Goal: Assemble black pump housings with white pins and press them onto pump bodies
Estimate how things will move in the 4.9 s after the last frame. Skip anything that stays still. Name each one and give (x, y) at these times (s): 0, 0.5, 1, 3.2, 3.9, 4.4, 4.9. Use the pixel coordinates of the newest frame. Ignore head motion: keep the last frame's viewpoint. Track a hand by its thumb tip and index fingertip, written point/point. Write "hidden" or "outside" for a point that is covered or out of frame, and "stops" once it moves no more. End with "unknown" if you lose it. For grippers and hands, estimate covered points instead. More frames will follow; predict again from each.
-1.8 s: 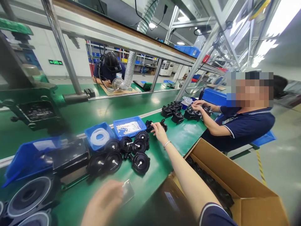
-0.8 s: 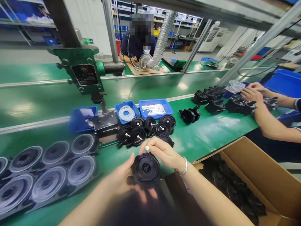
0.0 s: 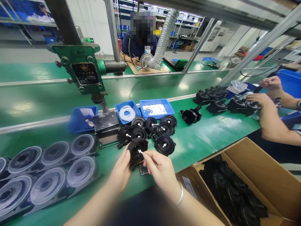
black pump housing: (137, 151) (137, 149) (135, 150) hidden (178, 126) stops
white pin: (141, 152) (142, 153) (140, 150) hidden (183, 124) stops
white pin: hidden hidden hidden hidden hidden (147, 144) (138, 153)
left hand: (129, 149)/(135, 141) (131, 157)/(134, 143) (136, 156)/(136, 141) unknown
right hand: (145, 156)/(142, 159) (147, 160)/(143, 156) (146, 159)/(140, 153) (146, 110)/(147, 108) (136, 156)/(142, 157) (147, 146)/(147, 149) (141, 156)/(141, 160)

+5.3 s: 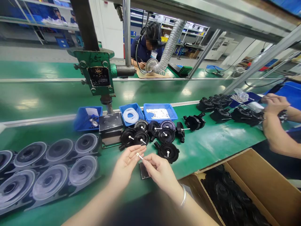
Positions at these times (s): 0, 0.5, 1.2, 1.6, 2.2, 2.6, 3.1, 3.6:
black pump housing: (191, 123) (191, 123) (192, 122) (197, 118) (141, 157) (141, 156) (139, 157) (139, 158)
white pin: (140, 157) (141, 158) (204, 120) (208, 119) (161, 142) (144, 158) (145, 158) hidden
left hand: (140, 154)/(141, 148) (141, 160)/(142, 147) (144, 158)/(143, 146) (150, 165)/(147, 150) (143, 160)/(142, 147) (142, 162)/(139, 145) (141, 164)/(143, 146) (141, 163)/(144, 145)
right hand: (144, 160)/(143, 165) (143, 161)/(142, 166) (205, 119)/(201, 121) (210, 122)/(207, 124) (160, 148)/(158, 151) (147, 159)/(146, 167) (149, 162)/(146, 167) (146, 157)/(145, 164)

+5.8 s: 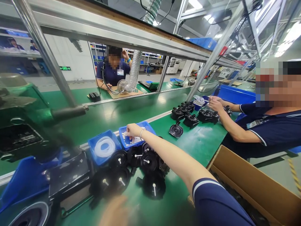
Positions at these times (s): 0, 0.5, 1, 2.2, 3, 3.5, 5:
black pump housing: (176, 131) (176, 131) (176, 131) (176, 131) (176, 131) (176, 131) outside
white pin: hidden hidden hidden (122, 214) outside (127, 224) outside
right hand: (125, 137)/(126, 136) (123, 138)/(125, 134) (117, 218)/(120, 220) (123, 222)/(125, 223) outside outside outside

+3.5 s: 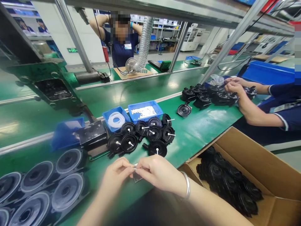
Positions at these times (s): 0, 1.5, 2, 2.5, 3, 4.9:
black pump housing: (184, 110) (150, 176) (132, 157) (131, 158) (130, 160) hidden
white pin: (135, 166) (156, 180) (140, 151) (133, 159) (134, 160) hidden
black pump housing: (203, 102) (203, 102) (203, 102) (203, 102) (203, 102) (211, 96)
right hand: (137, 170)/(138, 177) (162, 181)/(163, 184) (142, 152)/(142, 158) (136, 162)/(137, 169) (138, 161)/(139, 171) (202, 103)/(205, 98)

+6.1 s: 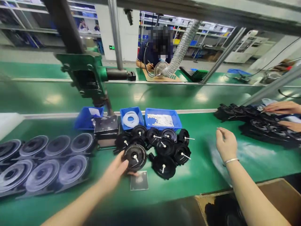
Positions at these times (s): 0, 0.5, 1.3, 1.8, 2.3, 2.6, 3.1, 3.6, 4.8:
black pump housing: (135, 157) (131, 189) (152, 177) (138, 182) (164, 175) (152, 171) (134, 162) (145, 167) (137, 170)
white pin: (136, 158) (133, 190) (143, 181) (148, 178) (153, 176) (144, 176) (128, 169) (138, 178) (131, 180)
round grey pump body: (73, 170) (73, 170) (73, 170) (73, 170) (73, 170) (75, 168) (103, 182) stops
small square metal plate: (139, 181) (139, 181) (139, 182) (134, 180) (146, 166) (137, 165) stops
left hand: (128, 159)/(132, 151) (122, 182)/(130, 169) (132, 201)/(136, 172) (133, 189)/(131, 161) (142, 179)/(143, 161) (92, 179)/(87, 157) (103, 188)/(103, 157) (107, 136)/(118, 117) (108, 136)/(118, 116)
right hand: (218, 129)/(213, 127) (142, 171)/(128, 175) (157, 172)/(150, 164) (138, 184)/(134, 175) (178, 175)/(171, 164) (159, 164)/(150, 156) (141, 157)/(131, 151) (153, 160)/(142, 155) (146, 161)/(135, 157)

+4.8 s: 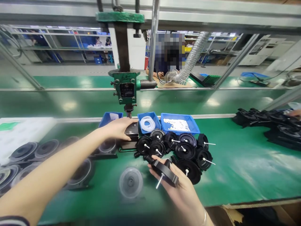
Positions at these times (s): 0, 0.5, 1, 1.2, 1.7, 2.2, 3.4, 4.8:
black pump housing: (165, 172) (162, 172) (161, 170) (158, 168) (134, 173) (132, 186) (131, 185) (129, 120)
white pin: (160, 181) (158, 181) (156, 178) (154, 176) hidden hidden hidden hidden
round grey pump body: (131, 183) (131, 183) (131, 183) (131, 183) (134, 187) (132, 194) (131, 193) (130, 126)
press lever with red knob: (153, 39) (153, 39) (153, 39) (153, 39) (153, 39) (153, 39) (153, 39) (176, 98)
left hand: (131, 140)/(139, 121) (130, 141)/(138, 122) (131, 157)/(136, 130) (128, 207)/(131, 164) (135, 211)/(128, 165) (135, 213)/(129, 166) (134, 217)/(134, 178) (129, 133)/(128, 115)
right hand: (172, 164)/(161, 159) (169, 165)/(158, 161) (166, 165)/(155, 160) (164, 162)/(154, 158) (135, 169)/(133, 165) (129, 187)/(129, 175) (132, 185)/(134, 161) unknown

